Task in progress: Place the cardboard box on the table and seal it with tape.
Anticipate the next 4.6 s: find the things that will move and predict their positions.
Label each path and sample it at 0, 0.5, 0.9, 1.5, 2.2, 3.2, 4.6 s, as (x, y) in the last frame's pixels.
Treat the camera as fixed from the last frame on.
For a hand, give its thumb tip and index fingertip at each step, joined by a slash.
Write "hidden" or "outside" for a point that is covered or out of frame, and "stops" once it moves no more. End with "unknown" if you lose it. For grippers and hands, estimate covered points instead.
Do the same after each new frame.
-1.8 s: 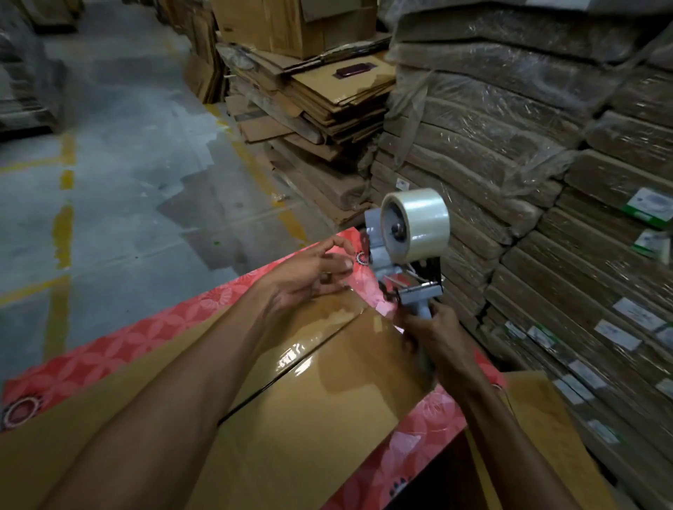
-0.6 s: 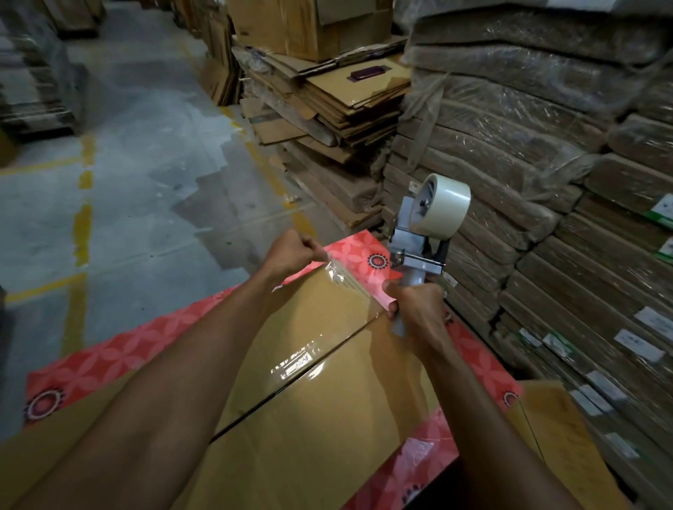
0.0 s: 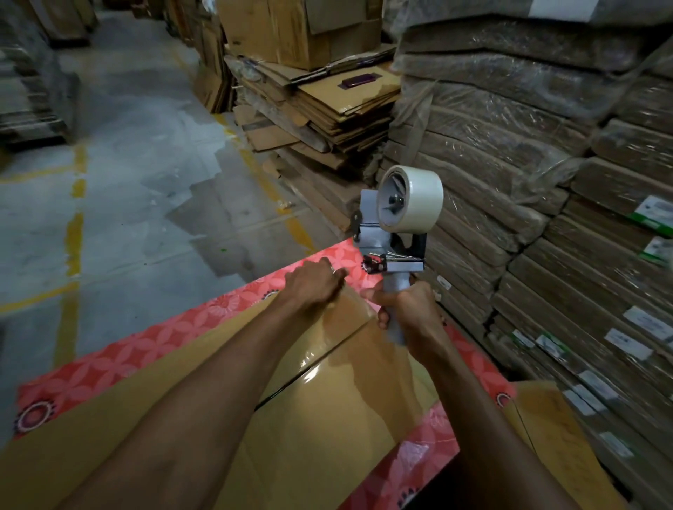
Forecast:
tape dispenser with clear tape roll: (397, 242) (393, 244) (397, 252) (395, 251) (394, 270) (367, 282) (489, 381)
left hand: (346, 273)/(327, 278) (353, 261)/(358, 259) (351, 265)/(359, 268) (348, 281)/(357, 278) (319, 263)/(321, 263) (312, 264)/(316, 268) (358, 270)/(326, 248)
right hand: (365, 295)/(376, 297) (384, 302)/(383, 293) (387, 313)/(384, 300) (390, 317)/(384, 302) (402, 338)/(403, 327) (378, 329)/(378, 333) (504, 468)/(516, 468)

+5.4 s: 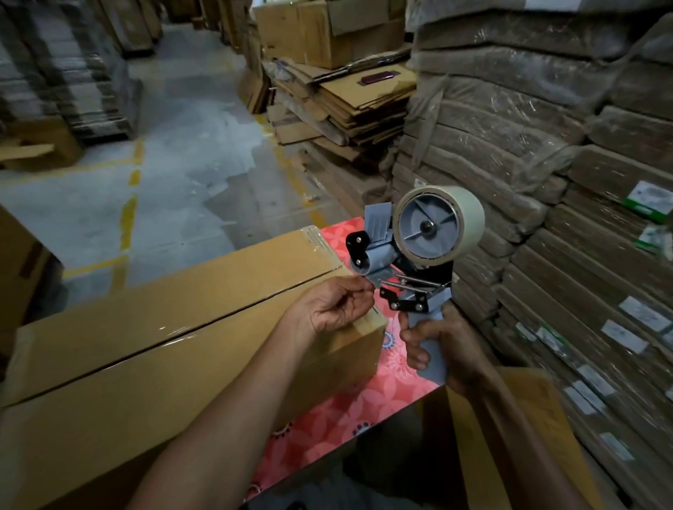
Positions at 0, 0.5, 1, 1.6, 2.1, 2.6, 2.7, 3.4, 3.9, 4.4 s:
tape dispenser with clear tape roll: (417, 268) (389, 275) (351, 240) (342, 242) (360, 258) (373, 280) (378, 284) (405, 324) (414, 341) (418, 347)
left hand: (365, 290)/(364, 291) (313, 251)/(312, 255) (308, 216)/(304, 223) (305, 218)/(305, 221) (320, 239)/(318, 238) (342, 269)/(328, 226) (345, 263)/(329, 223) (348, 286)/(345, 246) (359, 258)/(344, 239) (368, 288)/(368, 293)
right hand: (406, 340)/(404, 331) (387, 341)/(386, 327) (339, 287)/(338, 284) (340, 285)/(341, 283) (363, 309)/(366, 307) (387, 338)/(389, 342) (388, 350)/(389, 351) (406, 395)/(405, 389) (419, 413)/(418, 402) (420, 418)/(430, 405)

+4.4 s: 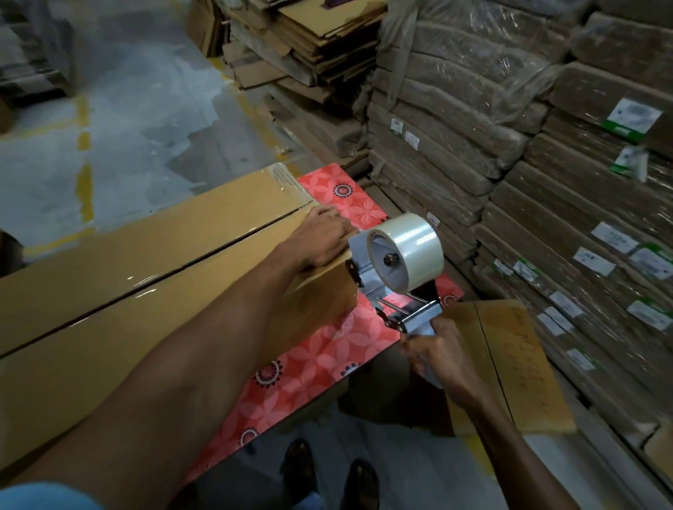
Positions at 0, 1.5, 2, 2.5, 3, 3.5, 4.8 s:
long brown cardboard box: (168, 303) (168, 303) (168, 303) (168, 303) (168, 303) (168, 303) (176, 273)
tape dispenser with clear tape roll: (400, 286) (399, 251) (404, 266) stops
left hand: (346, 232)/(347, 238) (362, 267)/(363, 246) (278, 168)/(270, 171) (275, 161)/(275, 172) (300, 204)/(299, 179) (322, 218)/(323, 194) (51, 258)/(36, 238)
right hand: (404, 351)/(413, 339) (399, 290)/(406, 282) (343, 190)/(337, 190) (274, 181)/(279, 160) (296, 228)/(306, 199) (326, 263)/(333, 233) (197, 298)/(248, 248)

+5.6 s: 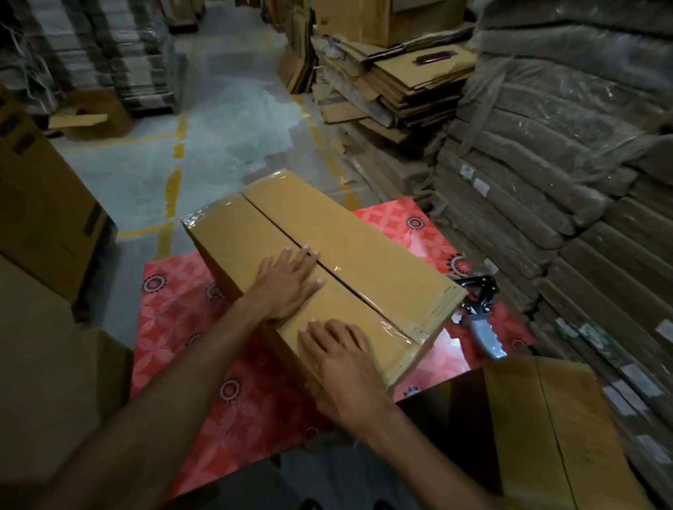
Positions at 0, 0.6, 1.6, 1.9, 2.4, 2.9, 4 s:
long brown cardboard box: (321, 279) (288, 313) (297, 289) stops
tape dispenser with clear tape roll: (478, 305) (478, 305) (503, 212) (461, 202) (452, 201) (467, 198) (436, 212)
left hand: (320, 281)/(315, 253) (382, 300)/(378, 270) (407, 207)/(409, 211) (415, 188)/(419, 196) (406, 201)/(420, 199) (416, 192)/(422, 196) (392, 194)/(387, 198)
right hand: (311, 387)/(304, 333) (419, 329)/(403, 300) (482, 244)/(485, 242) (444, 238)/(445, 232) (438, 233)/(437, 228) (450, 226)/(447, 215) (434, 239)/(436, 232)

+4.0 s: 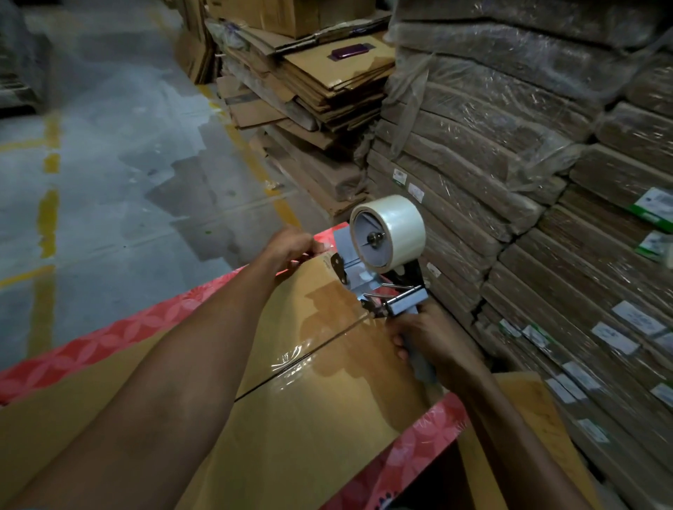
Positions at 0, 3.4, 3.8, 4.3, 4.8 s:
tape dispenser with clear tape roll: (384, 273) (468, 418) (500, 395) (440, 353) (447, 349)
left hand: (325, 251)/(320, 256) (454, 369)/(437, 364) (465, 398)/(445, 373) (471, 387)/(440, 344) (328, 255)/(333, 248)
right hand: (390, 333)/(391, 325) outside (499, 479)/(502, 480) (456, 415)/(455, 406) (340, 281)/(333, 264)

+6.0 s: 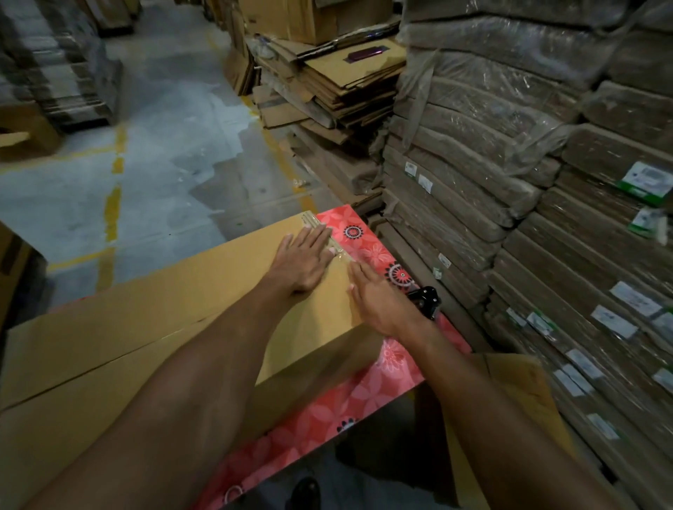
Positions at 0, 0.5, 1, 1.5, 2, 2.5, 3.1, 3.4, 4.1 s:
long brown cardboard box: (195, 342) (195, 342) (195, 342) (195, 342) (195, 342) (212, 341) (190, 317) (175, 331) hidden
left hand: (332, 249)/(329, 226) (352, 271)/(352, 245) (346, 288)/(332, 259) (178, 368)/(171, 327) (60, 401)/(65, 357) (78, 342)/(52, 315) (95, 382)/(81, 385) (120, 422)/(123, 414) unknown
right hand: (349, 286)/(352, 263) (359, 302)/(365, 271) (348, 326)/(393, 305) (189, 362)/(182, 330) (267, 312)/(267, 281) (211, 397)/(231, 368) (272, 299)/(259, 276) (252, 350)/(274, 323) unknown

